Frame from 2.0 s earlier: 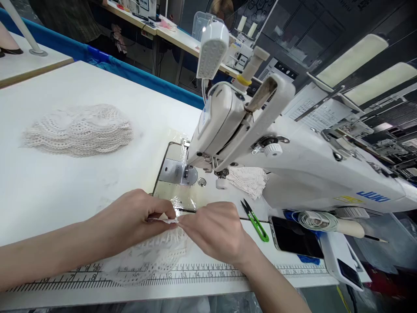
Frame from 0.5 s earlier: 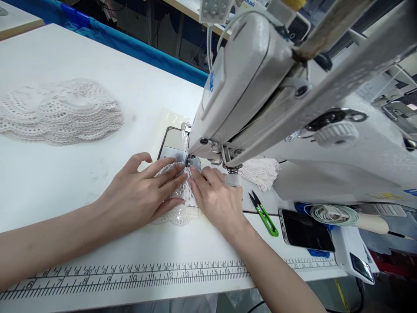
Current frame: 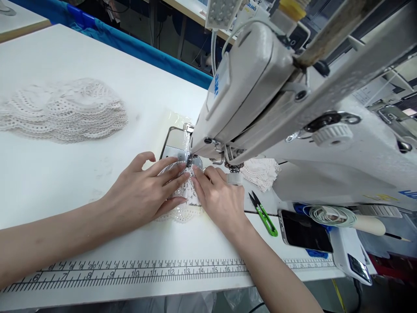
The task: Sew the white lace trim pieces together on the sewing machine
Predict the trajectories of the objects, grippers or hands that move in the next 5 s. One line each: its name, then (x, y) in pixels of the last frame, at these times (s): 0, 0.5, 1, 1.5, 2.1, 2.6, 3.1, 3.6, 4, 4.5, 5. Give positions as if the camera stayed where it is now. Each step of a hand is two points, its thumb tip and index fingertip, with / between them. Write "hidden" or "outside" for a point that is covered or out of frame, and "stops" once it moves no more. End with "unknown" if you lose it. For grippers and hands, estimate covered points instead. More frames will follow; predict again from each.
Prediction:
white lace trim piece: (184, 193) (185, 188) (185, 177) (187, 180) (191, 170) (189, 175) (187, 179) (186, 171) (184, 167) stops
left hand: (183, 191)/(192, 175) (185, 190)/(191, 172) (175, 193)/(178, 184) (170, 189)/(170, 198) unknown
right hand: (195, 177)/(194, 167) (197, 175)/(196, 164) (195, 188)/(195, 180) (192, 203)/(191, 196) (205, 177)/(198, 182) (198, 182)/(190, 181) (199, 193)/(188, 200) (201, 186)/(189, 190) (201, 176)/(189, 176) (193, 171)/(193, 172) (194, 183)/(189, 186)

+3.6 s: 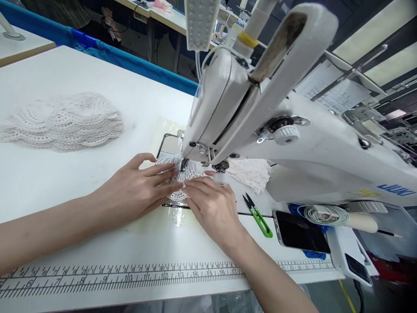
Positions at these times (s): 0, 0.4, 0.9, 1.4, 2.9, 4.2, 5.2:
white lace trim piece: (179, 175) (177, 171) (181, 169) (178, 170) (176, 158) (170, 191) (180, 195)
left hand: (170, 188)/(183, 185) (173, 179)/(184, 177) (181, 172)/(180, 182) (168, 195)/(184, 189) (172, 185)/(182, 177) (166, 175)/(171, 175) (177, 193)/(184, 181)
right hand: (194, 188)/(183, 193) (195, 180)/(183, 180) (187, 175)/(187, 176) (187, 186)/(183, 190) (185, 182)/(185, 174) (197, 186)/(180, 183) (194, 181)/(186, 173)

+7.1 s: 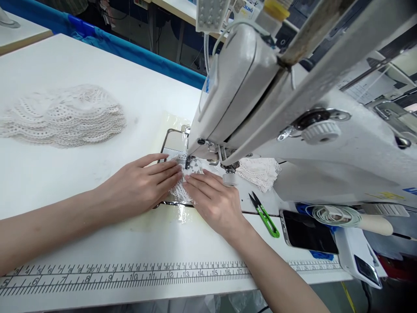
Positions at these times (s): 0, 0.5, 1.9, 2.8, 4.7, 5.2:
white lace trim piece: (182, 177) (183, 169) (181, 157) (179, 143) hidden hidden
left hand: (174, 183)/(184, 176) (175, 186)/(186, 180) (177, 186)/(185, 179) (178, 174)/(184, 159) unknown
right hand: (194, 184)/(184, 187) (191, 186)/(183, 186) (202, 181)/(186, 178) (213, 175)/(200, 169) unknown

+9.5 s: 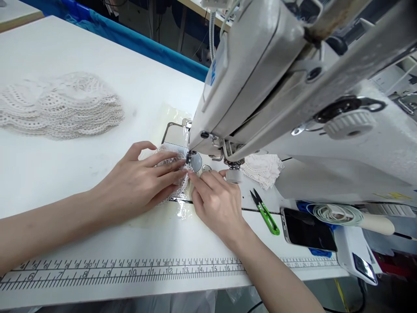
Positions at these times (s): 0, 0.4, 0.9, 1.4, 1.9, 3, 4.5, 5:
white lace trim piece: (173, 170) (174, 167) (174, 167) (176, 167) (175, 166) (177, 165) (177, 163) (181, 161)
left hand: (178, 180)/(191, 174) (179, 179)/(189, 172) (178, 179)/(190, 173) (180, 199)/(182, 184) (179, 196)/(185, 178) (178, 196)/(185, 179) (164, 177)/(177, 175) (185, 164)/(180, 177)
right hand: (200, 181)/(189, 172) (200, 181)/(190, 172) (201, 179)/(191, 170) (199, 176)/(189, 166) (199, 176)/(187, 165) (198, 179)/(191, 162) (193, 176)/(184, 178) (191, 167)/(187, 168)

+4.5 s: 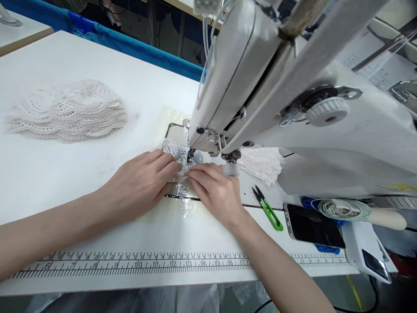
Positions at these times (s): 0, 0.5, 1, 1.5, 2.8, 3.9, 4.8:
white lace trim piece: (179, 162) (182, 159) (181, 162) (178, 159) (174, 153) (173, 143) (172, 138)
left hand: (166, 175)/(179, 173) (185, 162)/(181, 175) (182, 164)/(186, 170) (175, 181)/(186, 177) (179, 187)/(188, 178) (180, 179)/(190, 164) (179, 179)/(188, 164)
right hand: (194, 174)/(186, 176) (192, 165)/(188, 166) (195, 162)/(189, 163) (194, 174)/(189, 179) (188, 180)/(186, 176) (191, 173)/(190, 165) (193, 172)/(192, 164)

